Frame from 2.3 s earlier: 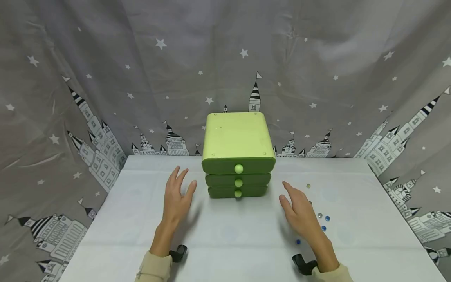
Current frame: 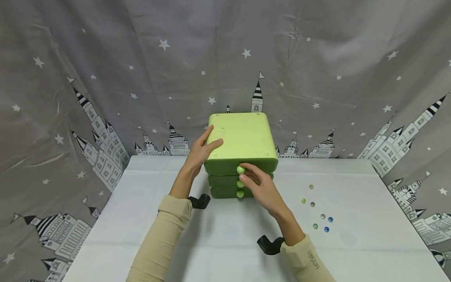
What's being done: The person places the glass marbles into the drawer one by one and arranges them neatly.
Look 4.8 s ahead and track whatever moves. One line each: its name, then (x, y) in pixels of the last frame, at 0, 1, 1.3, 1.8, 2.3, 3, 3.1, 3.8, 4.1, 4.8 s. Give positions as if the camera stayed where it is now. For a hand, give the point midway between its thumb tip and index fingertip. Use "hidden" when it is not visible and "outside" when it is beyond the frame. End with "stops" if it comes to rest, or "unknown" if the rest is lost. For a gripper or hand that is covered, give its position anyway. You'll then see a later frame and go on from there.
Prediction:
green top drawer with round knob: (241, 166) (241, 170) (241, 175) (243, 177) (242, 181) stops
right hand: (231, 170) (233, 176) (233, 183) (236, 191) (235, 198) (234, 206) (233, 207) (234, 208) (235, 208) (247, 219)

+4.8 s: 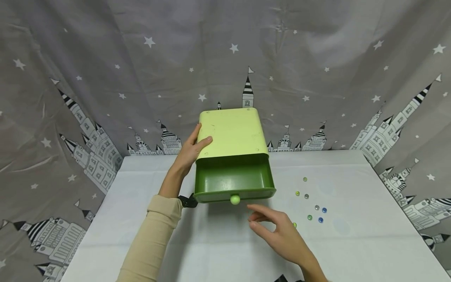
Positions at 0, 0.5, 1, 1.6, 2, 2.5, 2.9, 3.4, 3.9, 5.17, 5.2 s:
right hand: (239, 215) (266, 217) (283, 218) (289, 224) (289, 228) (288, 231) stops

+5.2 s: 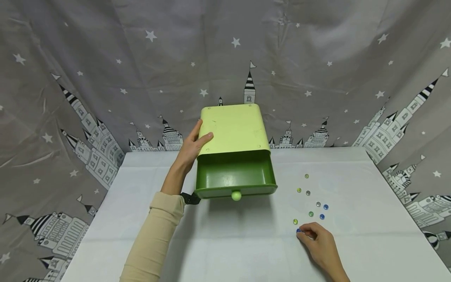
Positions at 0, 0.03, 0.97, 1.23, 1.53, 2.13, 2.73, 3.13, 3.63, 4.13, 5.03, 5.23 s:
blue glass marble: (299, 230) (299, 230) (305, 223) (309, 220) (310, 219) (297, 201) (283, 182) (273, 174) (263, 170) (261, 169) hidden hidden
right hand: (289, 231) (289, 231) (296, 223) (299, 220) (300, 218) (288, 202) (274, 184) (264, 175) (254, 172) stops

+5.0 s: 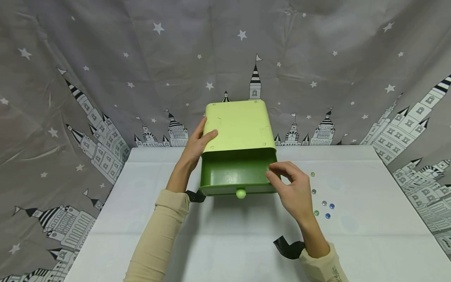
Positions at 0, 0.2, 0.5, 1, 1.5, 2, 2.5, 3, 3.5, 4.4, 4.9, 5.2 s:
right hand: (259, 170) (260, 169) (266, 170) (276, 176) (287, 187) (291, 196) (295, 204) (299, 209) (298, 212) (292, 217) stops

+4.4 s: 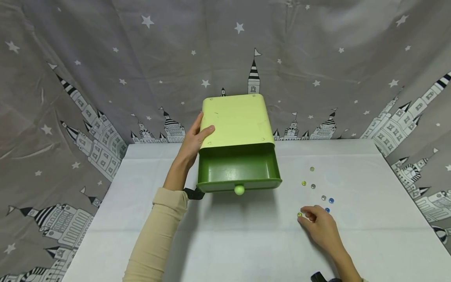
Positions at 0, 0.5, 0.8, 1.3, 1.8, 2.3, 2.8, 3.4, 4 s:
yellow-green glass marble: (300, 215) (299, 214) (299, 215) (299, 215) (299, 215) (302, 214) (306, 209) (311, 205) (308, 202)
right hand: (291, 214) (291, 215) (291, 216) (290, 216) (291, 217) (292, 215) (297, 211) (302, 207) (298, 203)

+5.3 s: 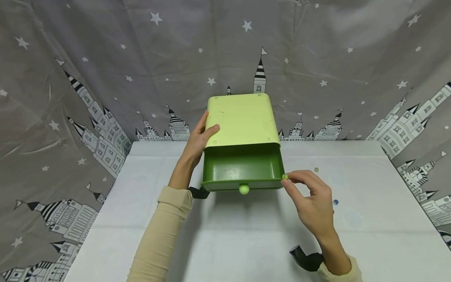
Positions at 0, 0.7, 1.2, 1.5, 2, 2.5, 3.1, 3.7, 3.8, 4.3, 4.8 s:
yellow-green glass marble: (285, 177) (269, 164) (263, 176) hidden hidden hidden hidden hidden hidden hidden hidden
right hand: (275, 180) (260, 166) (257, 165) (259, 166) (261, 168) (274, 170) (292, 174) (300, 173) (302, 172) (311, 174) (312, 178)

